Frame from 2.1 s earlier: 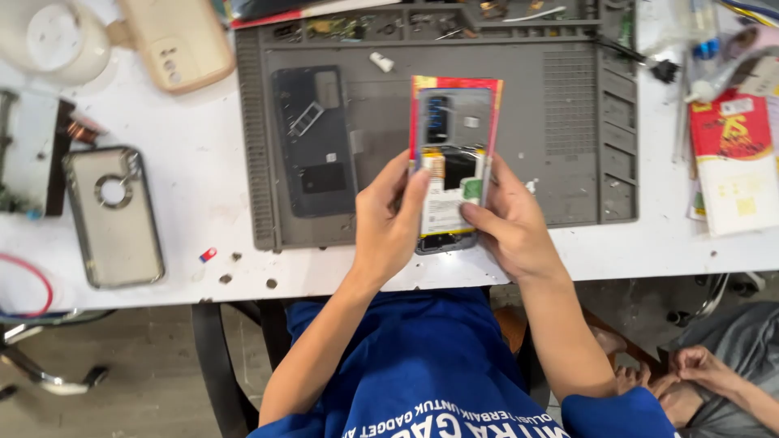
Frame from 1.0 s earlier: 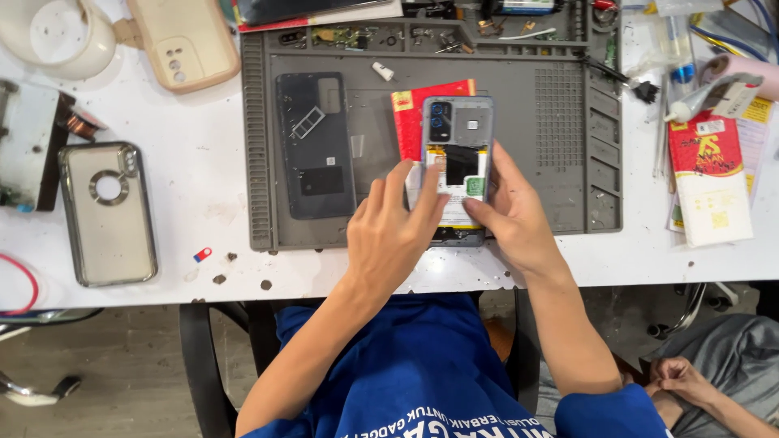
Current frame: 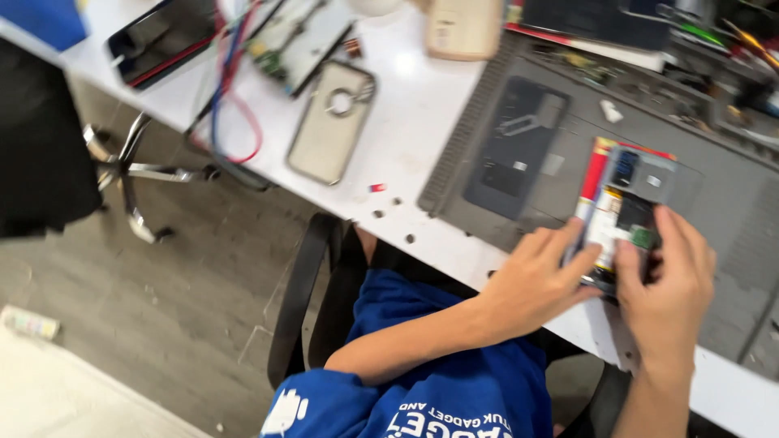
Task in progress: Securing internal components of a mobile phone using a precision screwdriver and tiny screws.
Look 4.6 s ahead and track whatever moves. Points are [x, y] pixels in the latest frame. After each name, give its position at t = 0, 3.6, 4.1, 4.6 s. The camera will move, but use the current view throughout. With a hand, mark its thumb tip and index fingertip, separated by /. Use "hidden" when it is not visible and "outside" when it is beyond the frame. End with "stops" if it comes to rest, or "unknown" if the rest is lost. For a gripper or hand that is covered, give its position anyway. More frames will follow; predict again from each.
right hand: [629, 244]/[660, 212] [143, 74]/[169, 64] [612, 181]/[716, 120] [625, 210]/[727, 185]

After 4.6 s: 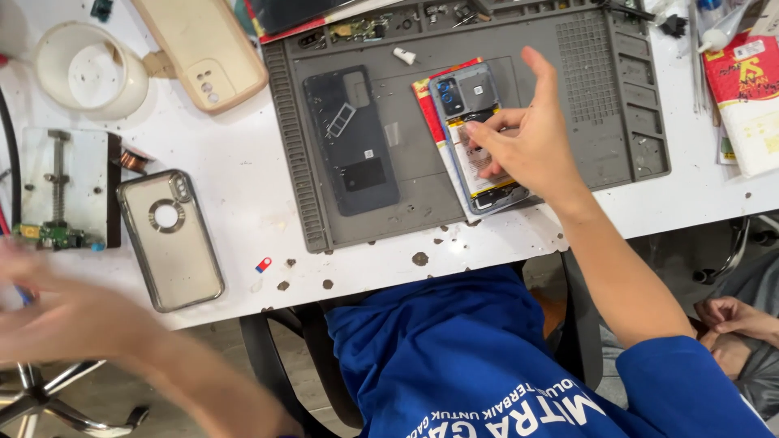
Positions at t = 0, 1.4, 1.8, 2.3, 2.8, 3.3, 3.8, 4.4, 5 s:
opened phone with exposed battery: [478, 140] [476, 135] [476, 126] stops
left hand: [11, 264]/outside [481, 174]/[463, 123] [475, 167]/[471, 150] [472, 157]/[470, 136] [473, 158]/[461, 148] [472, 160]/[461, 138] [496, 155]/[488, 123] [495, 150]/[474, 117] [494, 151]/[482, 125]
right hand: [468, 128]/[524, 53] [485, 163]/[468, 130] [481, 159]/[485, 132] [495, 151]/[463, 123] [507, 164]/[481, 146] [510, 139]/[487, 114] [517, 132]/[506, 113] [494, 130]/[487, 117] [496, 135]/[490, 126]

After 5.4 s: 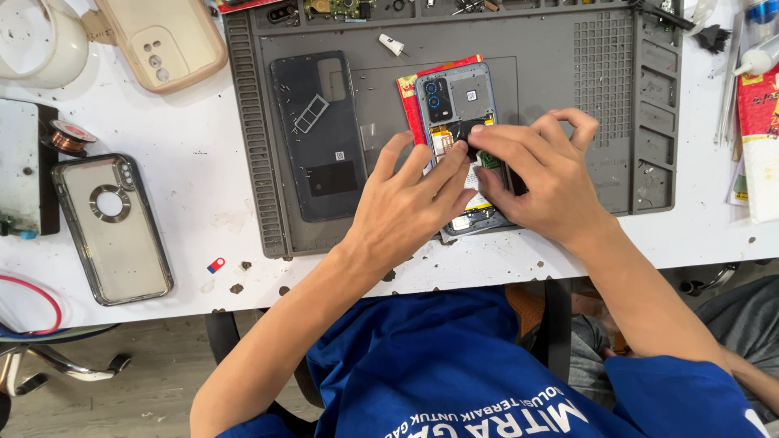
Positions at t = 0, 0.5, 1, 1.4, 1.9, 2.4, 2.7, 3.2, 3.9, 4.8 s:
opened phone with exposed battery: [464, 148] [461, 149] [461, 148] [462, 148] [463, 148] [462, 149] [462, 148] [463, 146] [462, 151] [461, 164]
left hand: [476, 180]/[462, 157] [460, 181]/[455, 185] [449, 152]/[443, 151] [458, 170]/[433, 141] [453, 171]/[451, 149] [443, 161]/[455, 153] [448, 170]/[464, 142] [481, 176]/[477, 133] [457, 178]/[457, 142] [462, 238]/[463, 226]
right hand: [481, 156]/[476, 139] [482, 159]/[462, 140] [496, 169]/[465, 160] [487, 167]/[457, 143] [541, 161]/[504, 141] [526, 151]/[481, 138] [511, 155]/[499, 129] [517, 156]/[498, 131] [498, 154]/[497, 126] [498, 158]/[508, 145]

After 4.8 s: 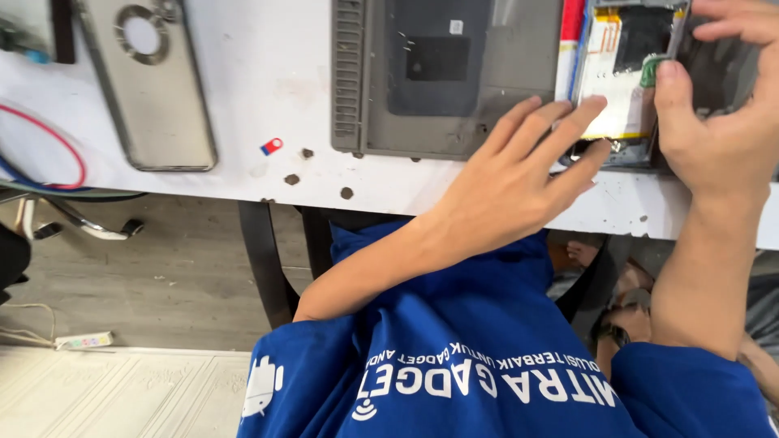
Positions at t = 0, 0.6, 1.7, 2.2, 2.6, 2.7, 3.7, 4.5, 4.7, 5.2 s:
opened phone with exposed battery: [623, 55] [632, 63] [600, 66] [602, 76] [596, 77] [603, 71] [630, 68] [633, 39] [635, 45] [619, 99]
left hand: [589, 158]/[600, 143] [598, 145]/[600, 146] [564, 131]/[552, 127] [560, 135]/[548, 134] [572, 147]/[559, 135] [572, 148]/[562, 135] [607, 147]/[597, 118] [609, 137]/[599, 111] stops
right hand: [678, 55]/[706, 37] [675, 71]/[676, 48] [617, 47]/[621, 37] [580, 47]/[582, 34] unknown

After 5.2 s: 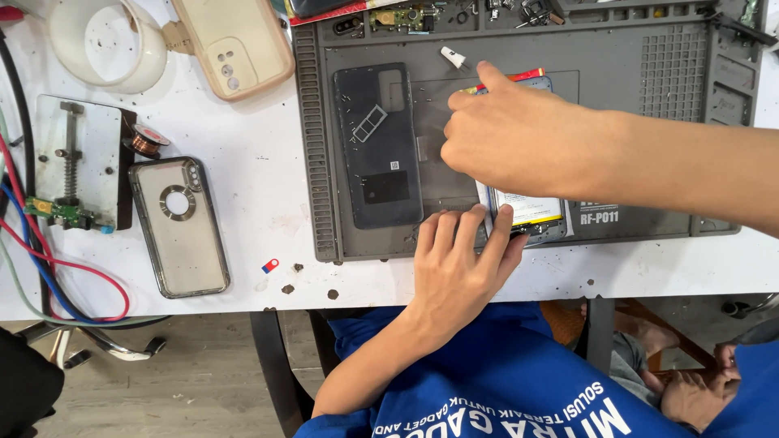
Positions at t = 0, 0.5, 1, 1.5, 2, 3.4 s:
opened phone with exposed battery: [523, 197] [526, 180] [529, 156] [535, 155] [535, 157] [539, 160]
dark phone back cover: [377, 145] [377, 145] [377, 145] [378, 137] [384, 124] [399, 150]
left hand: [520, 228]/[505, 210] [517, 225]/[506, 212] [482, 168]/[483, 165] [487, 166]/[491, 172] [480, 144]/[484, 146] [321, 67]/[310, 106]
right hand: [495, 141]/[503, 162] [475, 136]/[485, 134] [523, 176]/[529, 164] [529, 177]/[532, 165] [529, 181]/[530, 170] [545, 166]/[544, 160]

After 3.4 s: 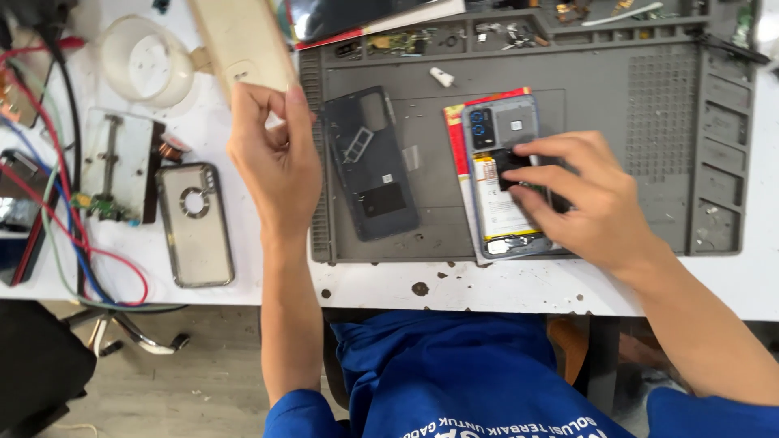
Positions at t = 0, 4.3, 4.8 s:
precision screwdriver with red cap: hidden [633, 52] [612, 79]
left hand: [300, 91]/[290, 124] [337, 152]/[350, 159] [393, 128]/[374, 176]
right hand: [514, 182]/[511, 176] [598, 71]/outside [609, 103]/[617, 39]

